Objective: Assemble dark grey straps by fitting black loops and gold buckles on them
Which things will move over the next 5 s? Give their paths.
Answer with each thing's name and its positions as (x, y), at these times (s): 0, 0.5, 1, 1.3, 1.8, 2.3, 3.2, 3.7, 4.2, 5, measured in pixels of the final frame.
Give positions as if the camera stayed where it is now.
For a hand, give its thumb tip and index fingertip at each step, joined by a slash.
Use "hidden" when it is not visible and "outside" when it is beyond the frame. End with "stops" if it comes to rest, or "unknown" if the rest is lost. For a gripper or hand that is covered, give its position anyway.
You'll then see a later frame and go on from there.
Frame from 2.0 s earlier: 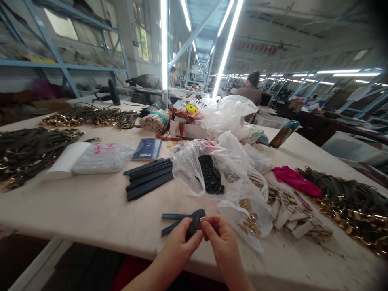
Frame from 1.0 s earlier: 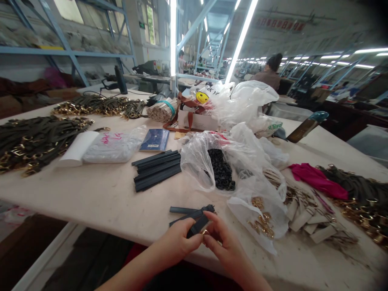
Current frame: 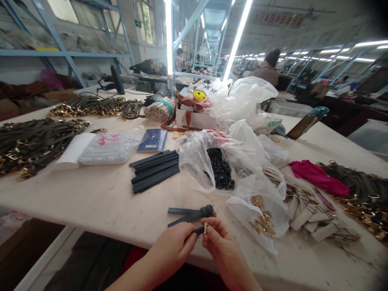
dark grey strap: (199, 231) (200, 235) (201, 236) (202, 237) (203, 236) (198, 227) (189, 212) (187, 220) (186, 221) (190, 226)
gold buckle: (206, 229) (203, 229) (198, 237) (198, 238) (197, 235) (195, 225) hidden hidden hidden hidden
black loop: hidden hidden hidden hidden hidden hidden (208, 203) (204, 218) (199, 218) (196, 222)
left hand: (197, 234)/(198, 243) (201, 242)/(205, 244) (202, 239)/(198, 247) (202, 242)/(201, 248) (201, 241)/(196, 248) (200, 234)/(198, 221) (193, 212)/(191, 218) (192, 224)/(192, 227) (190, 225)/(189, 229) (193, 230)/(189, 235)
right hand: (208, 229)/(206, 225) (206, 228)/(205, 231) (207, 229)/(203, 238) (211, 228)/(207, 239) (202, 237)/(203, 239) (203, 228)/(200, 235) (211, 198)/(206, 195) (202, 215)/(199, 211) (201, 217)/(198, 213) (200, 222)/(198, 217)

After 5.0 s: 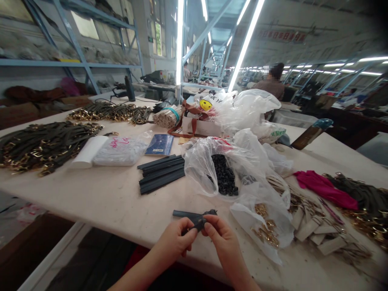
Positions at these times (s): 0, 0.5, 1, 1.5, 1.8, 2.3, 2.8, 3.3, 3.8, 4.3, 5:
dark grey strap: (195, 227) (197, 233) (193, 233) (189, 239) (194, 243) (201, 258) (202, 259) (200, 263) (191, 206) (186, 204) (186, 204)
gold buckle: hidden hidden (201, 234) (205, 239) (216, 234) (213, 256) (215, 254) (214, 263) hidden hidden (206, 200)
black loop: (201, 224) (203, 230) (203, 234) (204, 238) (204, 241) hidden hidden hidden hidden (199, 201) (199, 201)
dark grey strap: hidden hidden hidden hidden hidden hidden hidden hidden hidden (171, 179) (183, 233)
left hand: (199, 231)/(194, 236) (198, 241)/(206, 233) (195, 233)/(197, 218) (198, 241)/(197, 236) (202, 251)/(200, 245) (205, 268)/(203, 256) (202, 270)/(206, 254) (199, 272)/(201, 289) (187, 199)/(189, 200) (167, 182)/(169, 183) (192, 223)/(193, 213)
right hand: (206, 223)/(203, 219) (208, 225)/(205, 223) (207, 226)/(202, 232) (203, 240)/(207, 247) (209, 231)/(213, 234) (206, 256)/(205, 260) (207, 252)/(205, 259) (207, 261)/(204, 268) (202, 210)/(199, 202) (205, 213)/(204, 204) (223, 190)/(220, 188)

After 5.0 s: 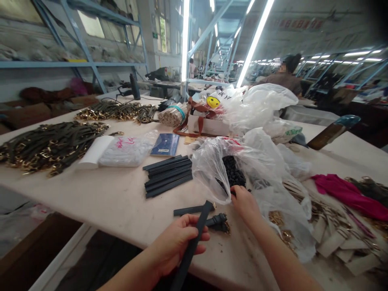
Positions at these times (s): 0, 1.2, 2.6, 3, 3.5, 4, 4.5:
dark grey strap: (193, 245) (206, 235) (215, 247) (221, 243) (215, 249) (221, 244) (213, 239)
black loop: hidden (223, 226) (220, 246) hidden hidden hidden hidden
gold buckle: hidden hidden hidden hidden hidden (236, 246) (222, 246)
left hand: (202, 234)/(203, 222) (204, 239)/(203, 242) (217, 253)/(215, 259) (223, 251)/(220, 238) (219, 254)/(215, 266) (233, 255)/(228, 253) (222, 249)/(218, 256)
right hand: (233, 194)/(230, 192) (226, 226)/(223, 223) (227, 248)/(226, 248) (222, 253)/(214, 247) (271, 244)/(270, 242) (234, 253)/(237, 256) (221, 252)/(219, 234)

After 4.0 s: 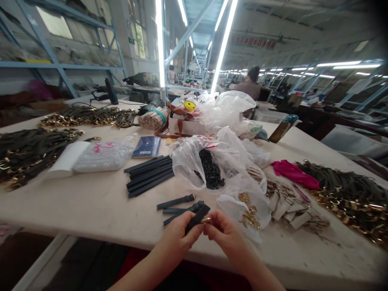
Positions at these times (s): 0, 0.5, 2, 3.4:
gold buckle: (206, 219) (197, 224) (193, 222) (189, 222)
left hand: (203, 225)/(201, 227) (196, 224)/(193, 231) (193, 229)/(193, 235) (193, 224)/(196, 225)
right hand: (204, 224)/(207, 226) (196, 228)/(195, 215) (194, 222)/(194, 224) (212, 193)/(210, 198)

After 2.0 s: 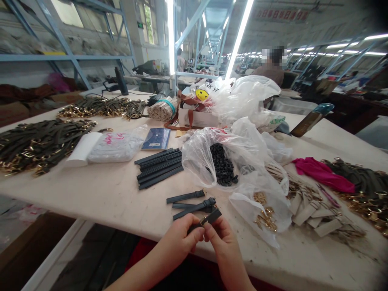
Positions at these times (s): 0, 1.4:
left hand: (204, 230)/(203, 235) (204, 223)/(206, 224)
right hand: (205, 223)/(204, 223) (225, 191)/(222, 196)

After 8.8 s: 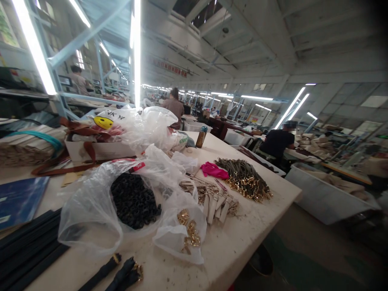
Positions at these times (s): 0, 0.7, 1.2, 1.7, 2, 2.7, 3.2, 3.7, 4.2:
dark grey strap: hidden hidden hidden hidden hidden (37, 271) outside outside outside

